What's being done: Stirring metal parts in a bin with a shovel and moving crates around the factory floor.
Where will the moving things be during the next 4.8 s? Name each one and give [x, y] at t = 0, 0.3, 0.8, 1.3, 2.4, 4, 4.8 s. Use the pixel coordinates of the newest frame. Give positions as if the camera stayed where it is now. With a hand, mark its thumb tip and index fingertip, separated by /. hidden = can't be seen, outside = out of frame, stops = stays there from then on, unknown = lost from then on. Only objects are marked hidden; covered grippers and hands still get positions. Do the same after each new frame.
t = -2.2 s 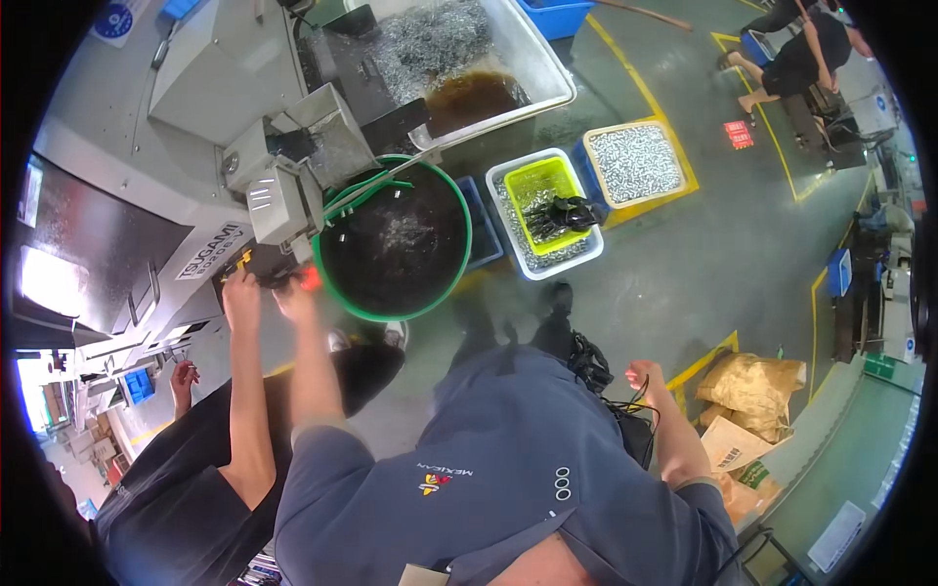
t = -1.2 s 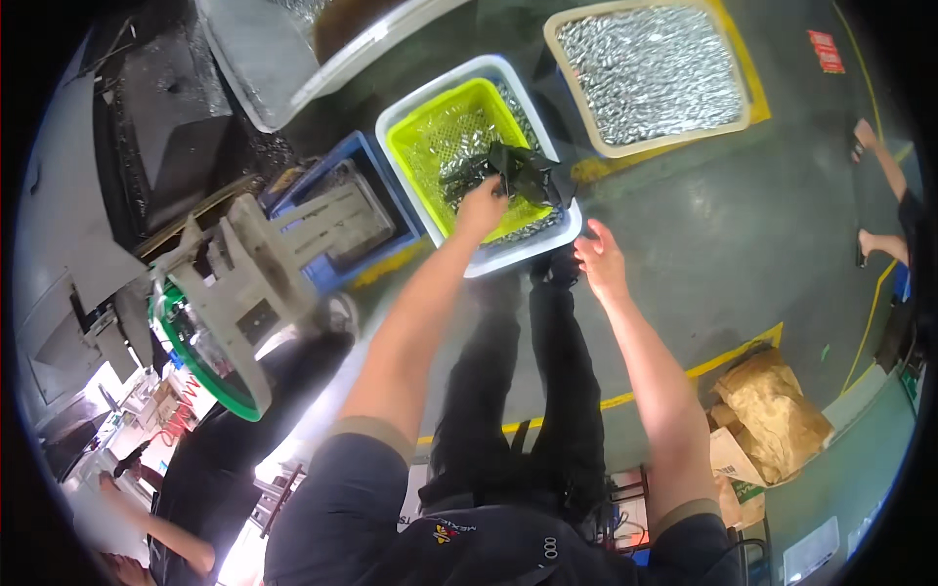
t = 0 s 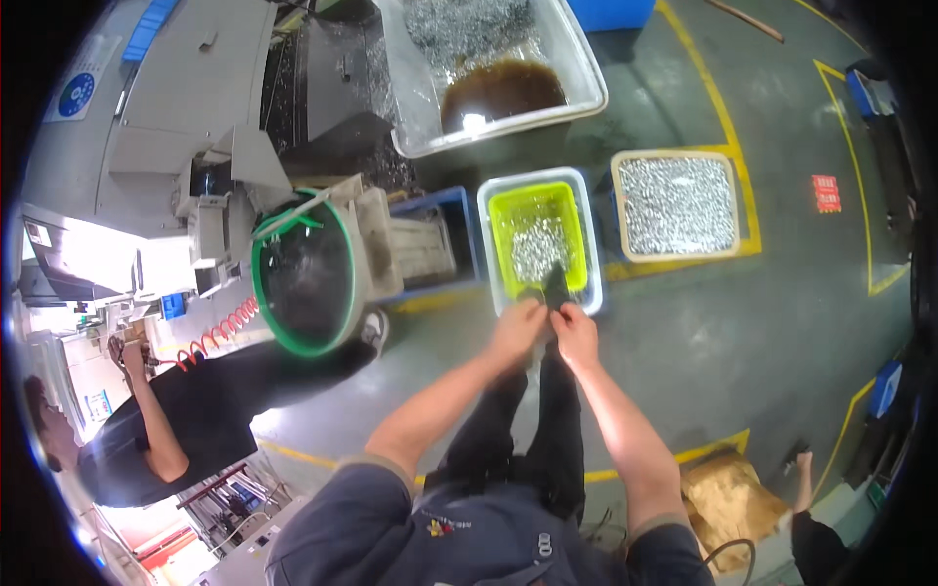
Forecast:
left hand: [543, 304]/[533, 313] [540, 342]/[532, 337] [550, 349]/[533, 345] [580, 376]/[577, 366] [566, 417]/[561, 410] [658, 387]/[637, 374] [634, 450]/[609, 434]
right hand: [556, 310]/[561, 306] [556, 345]/[553, 331] [554, 373]/[553, 352] [607, 318]/[599, 314] [778, 226]/[756, 182] [745, 226]/[715, 180] [808, 252]/[788, 167]

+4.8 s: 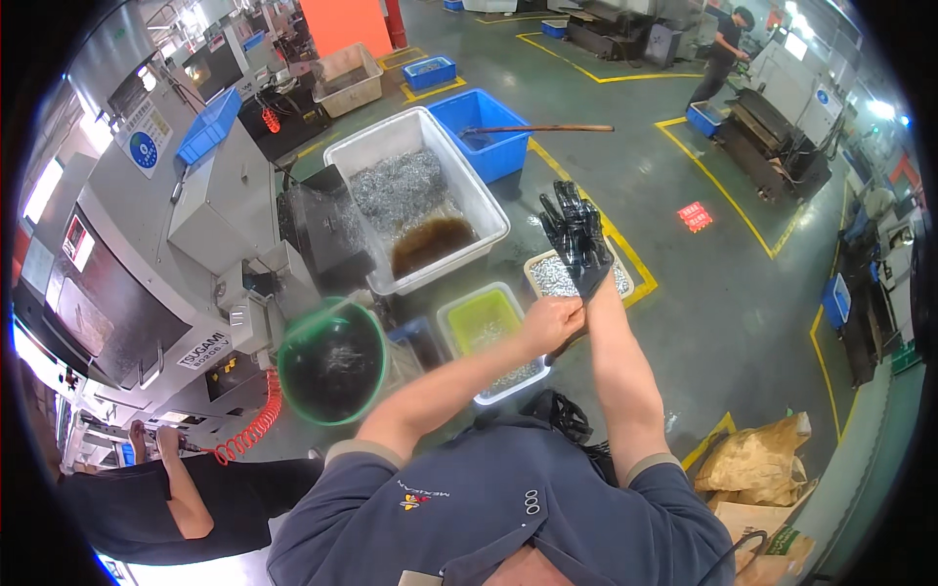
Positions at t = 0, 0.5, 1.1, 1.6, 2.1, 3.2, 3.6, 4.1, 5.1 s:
left hand: [583, 315]/[568, 317] [597, 339]/[584, 339] [627, 347]/[616, 348] [678, 370]/[669, 370] [725, 356]/[718, 353] [742, 226]/[741, 229] [711, 179]/[713, 181] [664, 124]/[662, 128] [551, 108]/[544, 106]
right hand: [593, 203]/[572, 185] [618, 232]/[595, 212] [649, 268]/[637, 264] [682, 363]/[670, 377] [703, 363]/[697, 363] [752, 223]/[749, 223] [721, 181]/[721, 183] [673, 123]/[671, 127] [579, 95]/[578, 99]

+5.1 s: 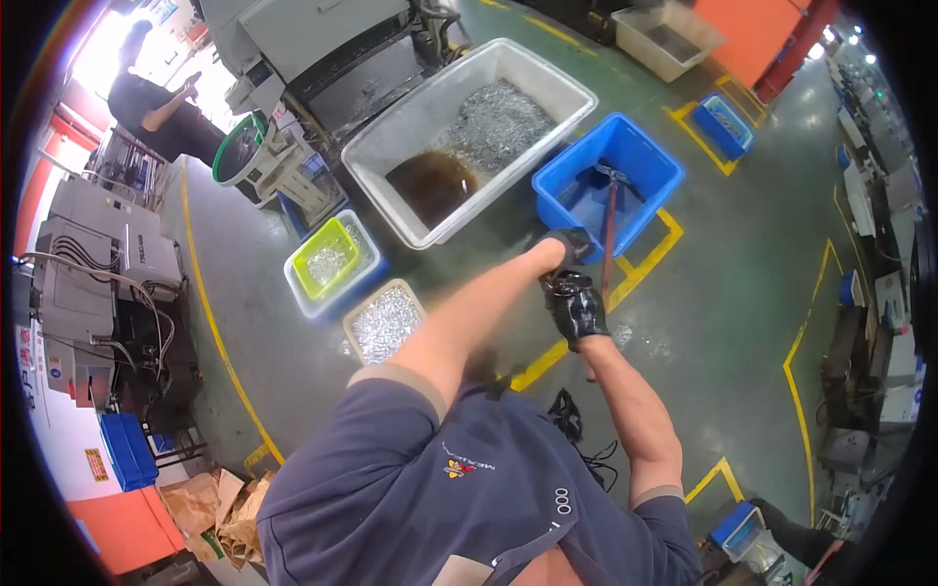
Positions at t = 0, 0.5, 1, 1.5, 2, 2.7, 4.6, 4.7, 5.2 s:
wooden-handled metal shovel: [608, 256] [608, 256] [608, 256] [608, 256] [608, 256] [608, 256] [617, 247] [624, 252] [537, 220]
dark metal chip tray cover: [366, 91] [366, 91] [366, 91] [366, 91] [372, 82] [380, 43] [357, 64] stops
left hand: [581, 257]/[585, 246] [437, 177]/[445, 164] [406, 171]/[413, 168] [381, 125]/[385, 130] [380, 91]/[387, 93] [353, 44]/[363, 40] [567, 248]/[577, 259] [622, 250]/[630, 261] [552, 218]/[555, 228]
right hand: [548, 285]/[548, 287] [453, 206]/[445, 204] [535, 178]/[533, 184] [574, 308]/[572, 312] [510, 310]/[503, 318] [485, 292]/[476, 301] [607, 332]/[598, 339] [606, 371]/[599, 376] [608, 412]/[620, 410]

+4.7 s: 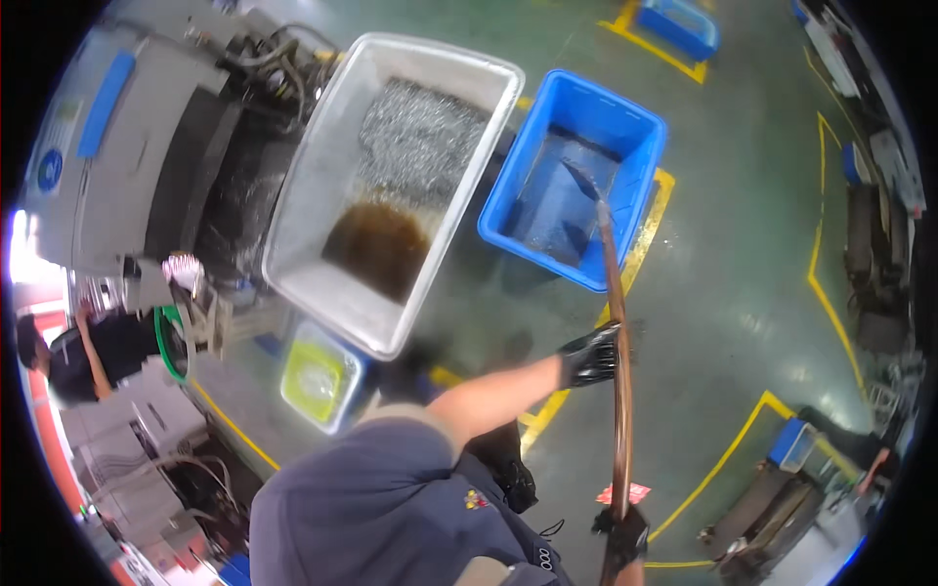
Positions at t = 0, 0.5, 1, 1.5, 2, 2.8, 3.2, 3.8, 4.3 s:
wooden-handled metal shovel: [620, 344] [480, 331] [400, 323] [383, 299] [394, 291] [377, 306] [318, 245] [391, 316] [410, 304]
left hand: [617, 331]/[629, 340] [516, 313]/[524, 323] [437, 313]/[446, 311] [417, 294]/[440, 304] [424, 290]/[455, 299] [440, 294]/[470, 307] [309, 223]/[343, 223] [441, 293]/[458, 298] [462, 291]/[473, 295]
right hand: [616, 505]/[611, 505] [622, 534]/[637, 516] [529, 434]/[539, 422] [516, 390]/[526, 384] [520, 378]/[530, 372] [584, 467]/[595, 445] [469, 492]/[518, 442] [548, 451]/[570, 427] [533, 389]/[549, 376]

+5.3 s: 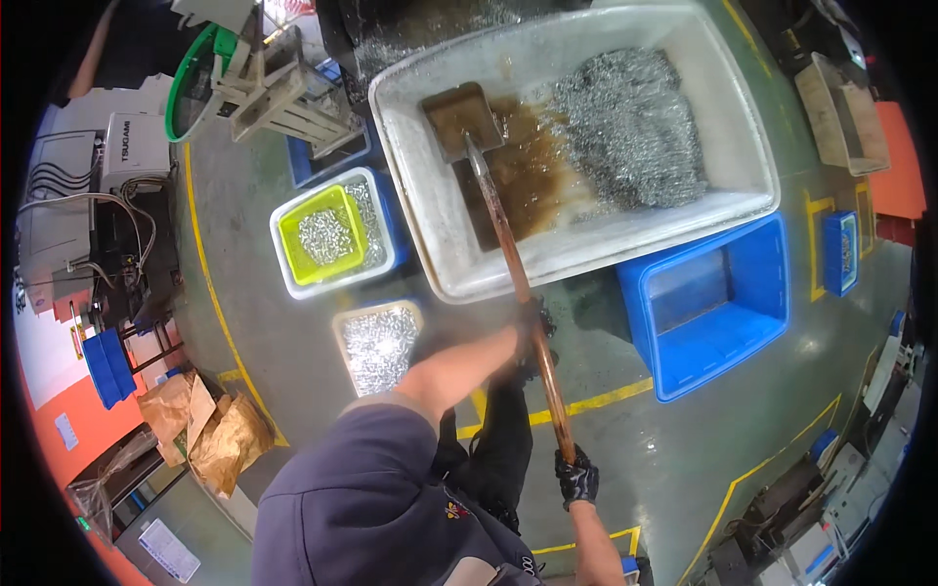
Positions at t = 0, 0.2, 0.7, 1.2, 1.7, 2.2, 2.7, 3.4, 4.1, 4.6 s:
wooden-handled metal shovel: [520, 281] [543, 298] [603, 351] [653, 285] [597, 361] [568, 312] [536, 260] [542, 281] [651, 357] [617, 374]
left hand: [539, 298]/[543, 313] [568, 326]/[571, 344] [659, 381]/[657, 394] [724, 310]/[723, 327] [626, 369]/[637, 379] [596, 323]/[600, 334] [562, 289]/[563, 298] [572, 331]/[576, 342] [719, 358]/[709, 374] [673, 371]/[671, 381]
right hand: [562, 453]/[572, 447] [581, 495]/[588, 491] outside outside [652, 577]/[670, 562] [634, 492]/[646, 481] [584, 435]/[594, 427] [586, 489]/[599, 477] outside outside

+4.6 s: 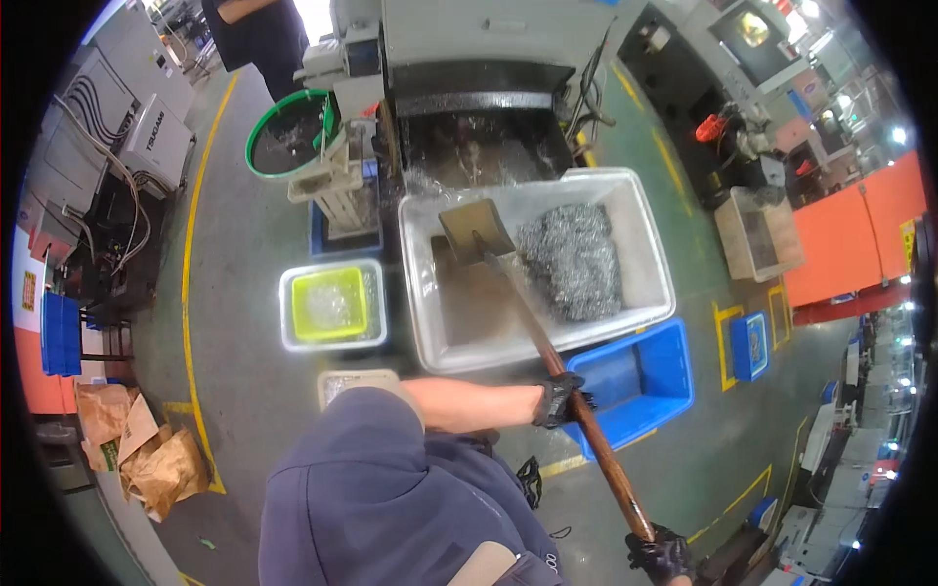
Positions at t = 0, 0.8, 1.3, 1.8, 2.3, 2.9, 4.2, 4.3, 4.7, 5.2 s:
wooden-handled metal shovel: [558, 372] [541, 386] [493, 361] [487, 355] [509, 367] [577, 320] [500, 372] [498, 371] [473, 352] [490, 366]
left hand: [588, 380]/[587, 389] [560, 392]/[563, 398] [509, 378]/[510, 384] [496, 378]/[497, 386] [530, 401]/[527, 408] [601, 320]/[605, 332] [520, 391]/[520, 396] [518, 391]/[518, 395] [489, 372]/[489, 376] [495, 386]/[496, 391]
right hand: [636, 537]/[640, 527] [612, 483]/[620, 479] [532, 472]/[539, 469] [521, 471]/[527, 467] [551, 525]/[562, 517] [657, 505]/[661, 503] [551, 485]/[561, 481] [548, 485]/[557, 481] [506, 467]/[516, 463] [515, 482]/[521, 477]

